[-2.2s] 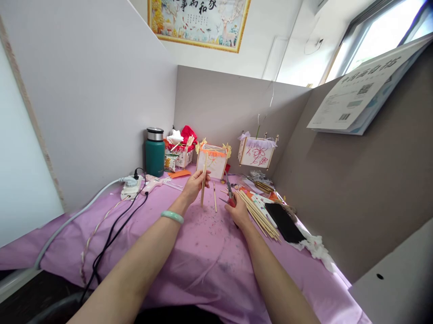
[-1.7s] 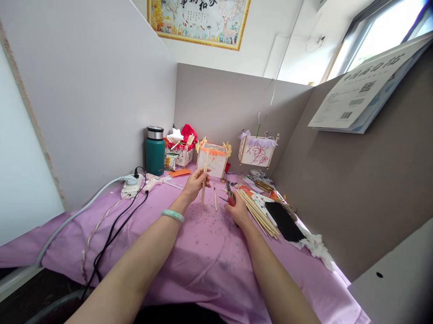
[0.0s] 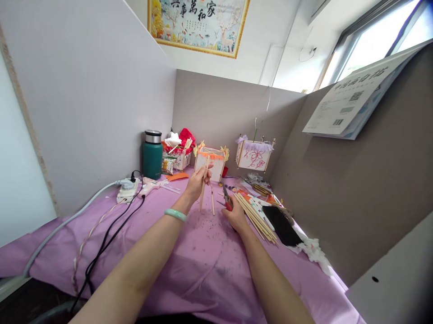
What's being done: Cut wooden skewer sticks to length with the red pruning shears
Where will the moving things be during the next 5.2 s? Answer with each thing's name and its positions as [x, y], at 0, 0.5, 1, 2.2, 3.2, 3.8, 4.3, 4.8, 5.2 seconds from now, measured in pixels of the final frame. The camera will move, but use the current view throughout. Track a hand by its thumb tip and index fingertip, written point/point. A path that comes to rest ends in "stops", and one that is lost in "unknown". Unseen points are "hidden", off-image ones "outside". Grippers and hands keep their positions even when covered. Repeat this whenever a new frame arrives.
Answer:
red pruning shears: [227, 200] [227, 201] [227, 200] [226, 180] [227, 181] [224, 191] [222, 199] stops
pair of wooden skewer sticks: [204, 184] [202, 184] [204, 184] [205, 186] [205, 188] [198, 188] [197, 192] stops
left hand: [207, 167]/[213, 166] [207, 173]/[209, 171] [209, 174]/[209, 171] [213, 171]/[213, 176] [214, 173]/[214, 178] [210, 184]/[213, 183] stops
right hand: [225, 210]/[224, 199] [224, 210]/[224, 198] [224, 210]/[223, 199] [233, 189]/[231, 181] [236, 192]/[234, 185] unknown

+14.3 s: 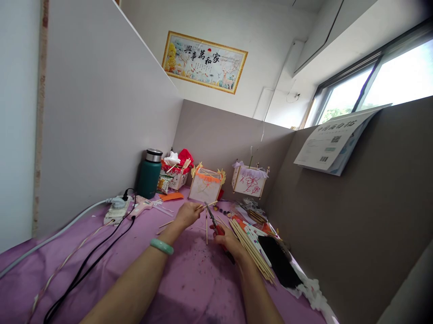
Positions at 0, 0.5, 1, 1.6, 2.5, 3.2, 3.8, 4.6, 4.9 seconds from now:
red pruning shears: [216, 227] [216, 227] [216, 226] [216, 225] [215, 225] [216, 226] [213, 227] [210, 242] [214, 242]
pair of wooden skewer sticks: [188, 215] [188, 216] [189, 216] [189, 215] [188, 216] [190, 215] [189, 217] [188, 227] [186, 224]
left hand: [204, 207]/[200, 217] [205, 207]/[200, 217] [205, 209]/[204, 209] [204, 207]/[201, 211] [204, 207]/[201, 211] [204, 207]/[201, 213] [202, 208]/[200, 209] [198, 219]/[193, 215] [188, 195]/[185, 189]
right hand: [215, 241]/[210, 229] [215, 242]/[210, 230] [215, 240]/[210, 228] [214, 241]/[210, 228] [213, 239]/[209, 228] [214, 241]/[209, 228] [211, 240]/[209, 232] [208, 237]/[219, 233] [208, 220]/[212, 219]

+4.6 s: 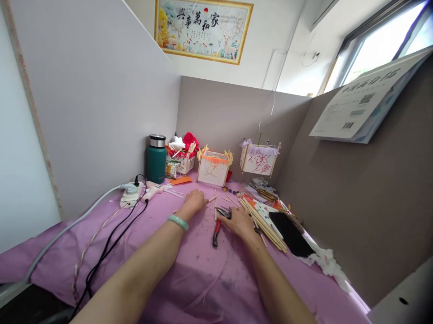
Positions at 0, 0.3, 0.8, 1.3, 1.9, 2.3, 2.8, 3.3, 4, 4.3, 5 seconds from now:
small snack packet: [171, 169] [171, 169] [174, 163] [177, 163] [202, 164] [211, 172] [213, 173] [216, 170] [209, 180] stops
left hand: [208, 198]/[202, 196] [196, 177]/[192, 171] [179, 165]/[174, 160] [179, 163]/[178, 163] [202, 170]/[199, 161] [212, 172]/[204, 176] [214, 172]/[205, 180] [212, 179]/[206, 184] [204, 190]/[199, 194] stops
right hand: [219, 214]/[229, 211] [218, 199]/[222, 198] [216, 191]/[216, 193] [200, 172]/[199, 174] [205, 163]/[202, 170] [210, 168]/[207, 173] [211, 166]/[214, 175] [227, 161]/[225, 167] [214, 187]/[210, 188] [215, 190]/[217, 197] [218, 191]/[215, 194]

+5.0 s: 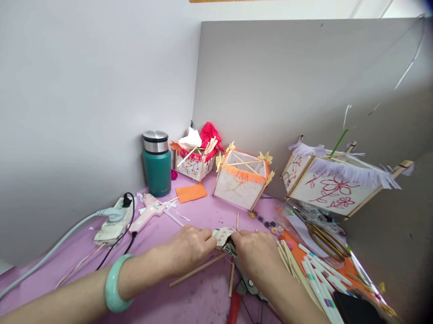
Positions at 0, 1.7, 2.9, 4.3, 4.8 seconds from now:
red pruning shears: [244, 288] [244, 288] [244, 288] [286, 287] [293, 311]
pair of wooden skewer sticks: [200, 267] [200, 267] [198, 285] outside outside
small snack packet: [224, 239] [181, 179] [159, 222] stops
left hand: [214, 245]/[208, 248] [202, 187]/[192, 187] [215, 258]/[216, 253] [283, 323]/[280, 304] [284, 323]/[284, 309]

